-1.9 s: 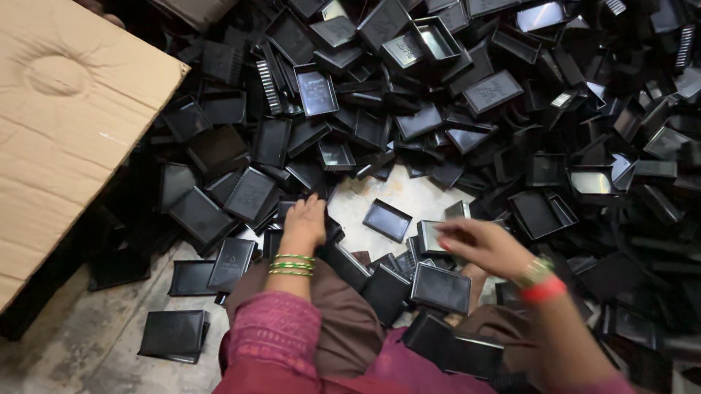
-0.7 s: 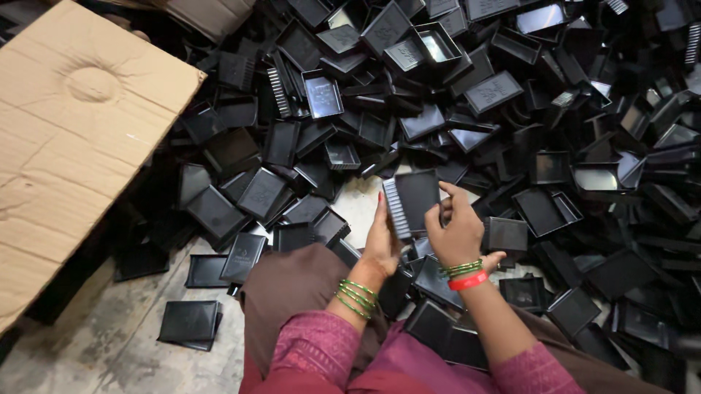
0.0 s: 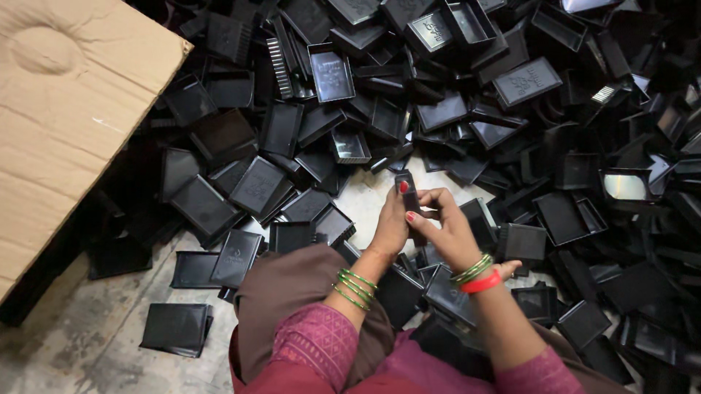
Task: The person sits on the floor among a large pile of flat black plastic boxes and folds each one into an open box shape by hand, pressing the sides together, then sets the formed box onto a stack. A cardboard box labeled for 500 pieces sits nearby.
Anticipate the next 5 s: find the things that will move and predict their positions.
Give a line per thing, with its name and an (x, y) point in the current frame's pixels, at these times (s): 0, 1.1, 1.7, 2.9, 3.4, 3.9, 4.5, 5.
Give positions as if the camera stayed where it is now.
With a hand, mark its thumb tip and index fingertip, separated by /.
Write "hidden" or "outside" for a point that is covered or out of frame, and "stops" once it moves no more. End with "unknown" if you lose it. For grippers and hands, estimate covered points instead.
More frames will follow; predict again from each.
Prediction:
black ribbed plastic box half: (404, 195) (459, 234) (474, 308) hidden hidden hidden hidden hidden
black plastic box lid: (411, 197) (461, 234) (475, 307) hidden hidden hidden hidden hidden
black ribbed plastic box half: (332, 224) (332, 224) (335, 216) (348, 161) (364, 161) (386, 173) (428, 205) (515, 348)
black plastic box lid: hidden hidden hidden (438, 134) (385, 172) (398, 173) (432, 205) (517, 348)
left hand: (400, 187)/(417, 189) (458, 235)/(434, 240) (342, 213)/(329, 198) (358, 166)/(352, 150) (369, 157)/(364, 129) (373, 159)/(390, 139) (435, 195)/(432, 189) (420, 224)/(407, 220)
right hand: (414, 216)/(425, 201) (474, 206)/(476, 218) (448, 197)/(443, 191) (449, 158)/(456, 132) (387, 186)/(396, 170) (385, 185)/(407, 138) (458, 165)/(452, 166) (529, 272)/(518, 263)

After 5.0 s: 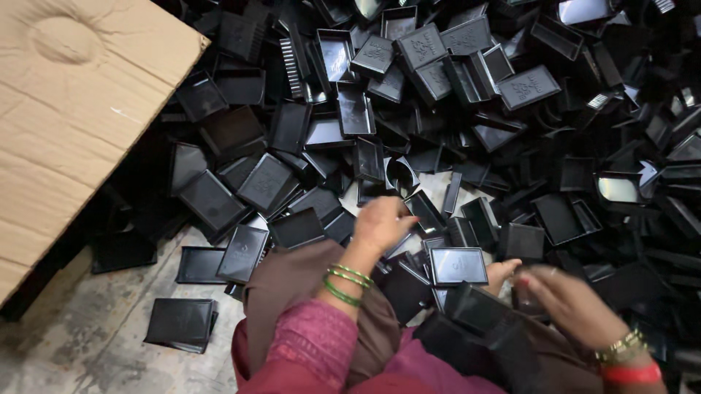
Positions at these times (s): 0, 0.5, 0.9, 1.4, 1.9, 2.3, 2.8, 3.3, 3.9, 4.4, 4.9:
black plastic box half: (369, 160) (369, 160) (402, 175) (400, 195) (406, 181) (413, 182) (423, 189) (448, 210) hidden hidden hidden
black plastic box lid: hidden hidden (447, 164) (425, 194) (421, 176) (420, 181) (426, 190) (452, 211) hidden hidden hidden
black plastic box half: hidden hidden hidden hidden hidden hidden hidden hidden (393, 227) (408, 180) (380, 192)
black plastic box lid: hidden hidden hidden hidden hidden hidden hidden hidden (417, 208) (441, 195) (408, 191)
left hand: (420, 226)/(407, 222) (392, 191)/(361, 189) (385, 172)/(377, 172) (396, 173)/(407, 170) (393, 176)/(398, 162) (394, 177)/(408, 172) (414, 179)/(415, 170) (445, 195)/(432, 202) (377, 216)/(372, 213) (392, 175)/(385, 188) (367, 165)/(383, 165)
right hand: (526, 272)/(515, 265) (381, 168)/(396, 161) (444, 163)/(442, 148) (418, 221)/(425, 170) (417, 185)/(434, 156) (405, 183)/(427, 155) (439, 168)/(430, 154) (467, 176)/(465, 192) (416, 198)/(428, 187) (442, 180)/(452, 180) (399, 200)/(407, 179)

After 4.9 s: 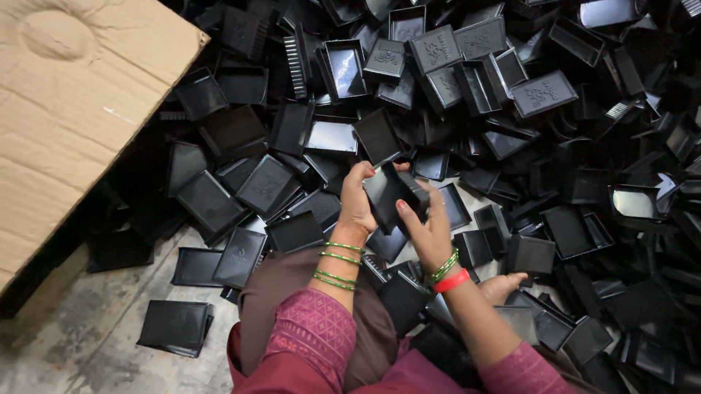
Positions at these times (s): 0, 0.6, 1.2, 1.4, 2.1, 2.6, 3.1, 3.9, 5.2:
black plastic box half: (383, 197) (381, 195) (392, 203) (394, 206) (397, 205) (400, 201) (409, 202) hidden hidden
black plastic box lid: (412, 197) (436, 196) (403, 199) (415, 188) (404, 203) (404, 201) (412, 202) hidden hidden
black ribbed plastic box half: hidden hidden hidden hidden hidden hidden (318, 209) (317, 209) (360, 160)
black plastic box lid: hidden hidden hidden hidden hidden hidden hidden (420, 205) (407, 215)
left hand: (371, 168)/(387, 169) (358, 151)/(379, 167) (361, 164)/(379, 174) (361, 163)/(383, 170) (361, 163)/(383, 167) (364, 165)/(392, 160) (399, 164)/(397, 175) (321, 199)/(302, 187) (350, 152)/(364, 154)
right hand: (402, 206)/(412, 184) (440, 190)/(440, 156) (398, 200)/(413, 162) (404, 196)/(419, 157) (391, 208)/(406, 165) (412, 193)/(404, 168) (418, 205)/(424, 189) (407, 216)/(407, 193) (414, 210)/(411, 194)

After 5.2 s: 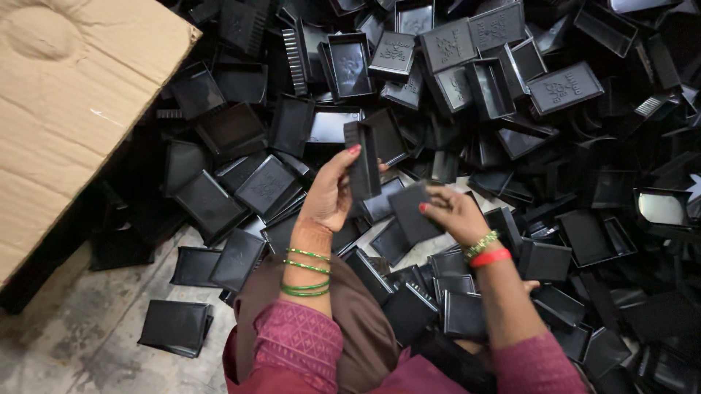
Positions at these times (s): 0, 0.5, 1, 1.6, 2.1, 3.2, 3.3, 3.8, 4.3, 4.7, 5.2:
black ribbed plastic box half: (361, 160) (374, 160) (383, 163) (419, 179) (426, 183) (493, 266) (509, 329) hidden hidden hidden hidden
black plastic box lid: hidden (464, 213) (482, 198) (439, 180) (444, 182) (499, 263) (514, 326) hidden hidden hidden hidden
black plastic box lid: (415, 213) (472, 288) hidden hidden hidden hidden hidden hidden hidden hidden hidden
black embossed plastic box lid: hidden hidden hidden (345, 198) (345, 198) (345, 198) (345, 198) (345, 190) (360, 160) (347, 149) (367, 150)
shallow black plastic tray: hidden hidden hidden hidden hidden hidden (418, 231) (401, 222) (437, 219) stops
left hand: (354, 150)/(369, 151) (359, 142)/(385, 149) (377, 148)/(393, 155) (414, 167)/(434, 168) (418, 166)/(442, 165) (470, 231)/(452, 220) (425, 209)/(397, 197) (360, 190)/(333, 175) (377, 164)/(344, 146) (362, 153)/(336, 141) (372, 153)/(362, 131)
right hand: (421, 209)/(419, 192) (470, 215)/(476, 200) (467, 201)/(477, 189) (430, 180)/(449, 153) (447, 180)/(452, 150) (507, 230)/(500, 231) (498, 282)/(495, 274) (398, 245)/(409, 203) (428, 232)/(435, 199) (409, 191)/(407, 165) (469, 111)/(444, 79)

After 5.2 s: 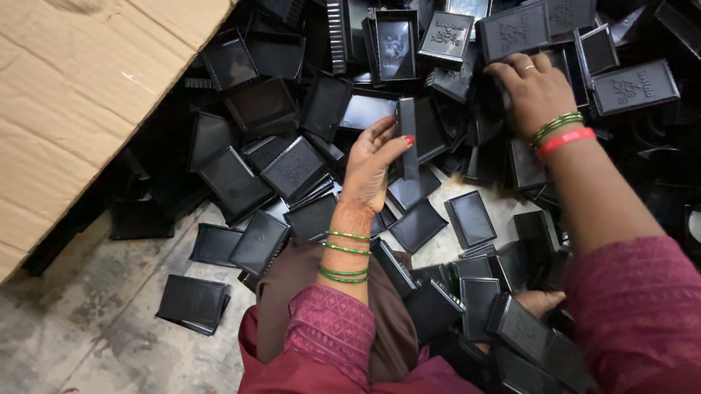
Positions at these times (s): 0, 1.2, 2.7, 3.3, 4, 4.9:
black embossed plastic box lid: (406, 139) (444, 155) (452, 181) (460, 178) (458, 153) (465, 192)
black ribbed plastic box half: hidden (471, 138) (477, 157) (496, 148) (466, 146) (464, 189)
left hand: (405, 141)/(394, 116) (458, 160)/(446, 111) (457, 198)/(449, 133) (462, 208)/(462, 140) (446, 154)/(447, 131) (450, 142)/(430, 174)
right hand: (511, 103)/(488, 66) (477, 137)/(481, 100) (469, 183)/(480, 133) (490, 186)/(505, 128) (479, 157)/(476, 124) (457, 175)/(474, 159)

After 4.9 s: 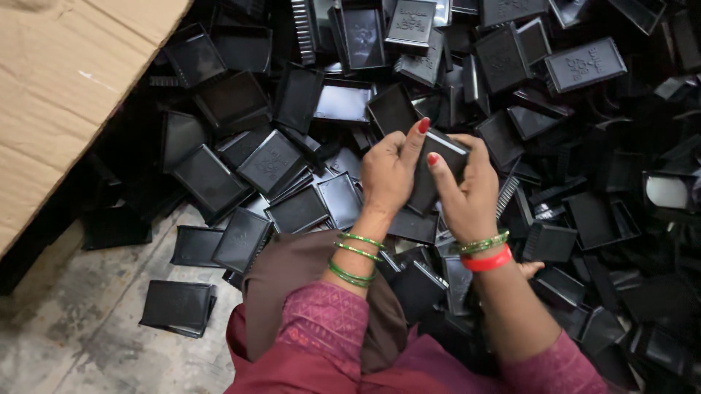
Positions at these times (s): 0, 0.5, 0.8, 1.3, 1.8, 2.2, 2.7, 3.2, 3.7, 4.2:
black embossed plastic box lid: (436, 172) (556, 287) (527, 290) hidden hidden hidden hidden hidden hidden hidden
black ribbed plastic box half: (439, 172) (558, 288) (530, 291) hidden hidden hidden hidden hidden hidden hidden
closed black plastic box: hidden (494, 290) (494, 290) (492, 283) (548, 321) outside outside outside (614, 347) (521, 326)
closed black plastic box: hidden hidden (477, 313) (442, 287) (488, 308) (511, 318) (511, 318) (487, 294) (477, 347) (418, 336)
left hand: (423, 127)/(406, 160) (436, 244)/(415, 213) (396, 262)/(394, 225) (437, 305)/(438, 278) (459, 352)/(475, 325) (450, 351)/(479, 321) (444, 341)/(477, 314) (500, 317)/(507, 260) (484, 375)/(503, 320) (426, 367)/(434, 314)
right hand: (431, 158)/(446, 142) (564, 268)/(552, 253) (527, 287)/(517, 268) (459, 269)/(464, 238) (535, 287)/(518, 288) outside/(526, 368) (481, 390)/(483, 327) outside/(524, 355) (572, 360)/(574, 301) (483, 322)/(481, 273)

